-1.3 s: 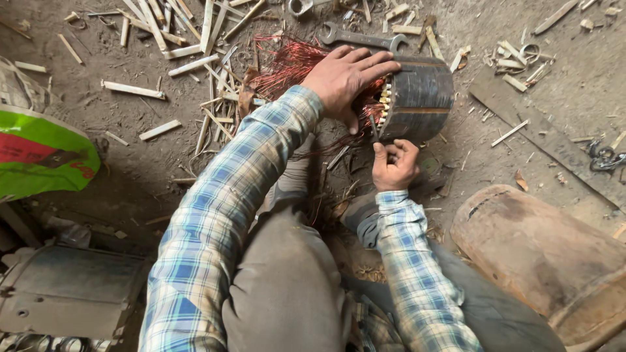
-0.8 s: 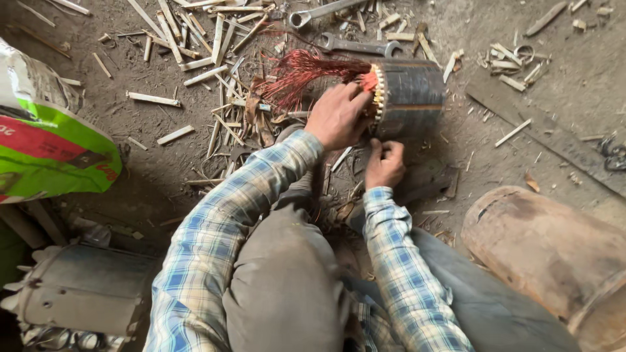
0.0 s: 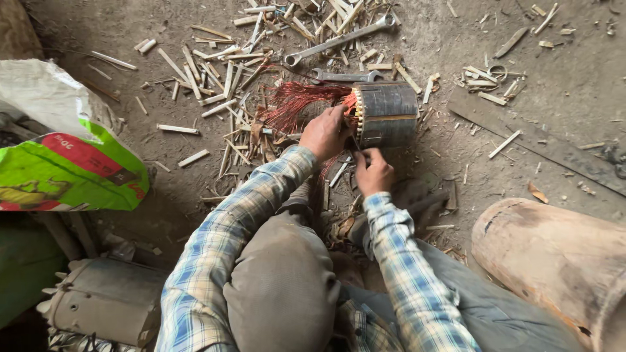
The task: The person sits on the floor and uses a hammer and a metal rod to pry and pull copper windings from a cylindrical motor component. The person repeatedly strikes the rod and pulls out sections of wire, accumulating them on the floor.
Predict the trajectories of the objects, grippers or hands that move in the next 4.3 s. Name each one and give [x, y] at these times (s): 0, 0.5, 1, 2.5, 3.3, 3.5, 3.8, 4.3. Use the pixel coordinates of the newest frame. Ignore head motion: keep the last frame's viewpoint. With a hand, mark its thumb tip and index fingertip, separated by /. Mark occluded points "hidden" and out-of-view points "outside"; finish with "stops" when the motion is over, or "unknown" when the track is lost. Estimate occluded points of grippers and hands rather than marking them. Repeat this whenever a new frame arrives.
thin metal rod: [357, 146] [417, 131] [407, 124] [368, 157] [352, 143] [355, 149] [348, 138] [352, 133]
left hand: [350, 131]/[344, 108] [352, 128]/[347, 125] [353, 132]/[349, 133] [373, 237]/[374, 206] [363, 194]/[350, 176] [370, 179]/[371, 174] [355, 159]/[376, 164] [372, 158]/[377, 173]
right hand: [358, 151]/[365, 153] [423, 121]/[427, 113] [400, 100]/[400, 90] [377, 178]/[379, 176] [359, 166]/[361, 150] [366, 163]/[369, 141] [358, 157]/[359, 135] [409, 185]/[447, 185]

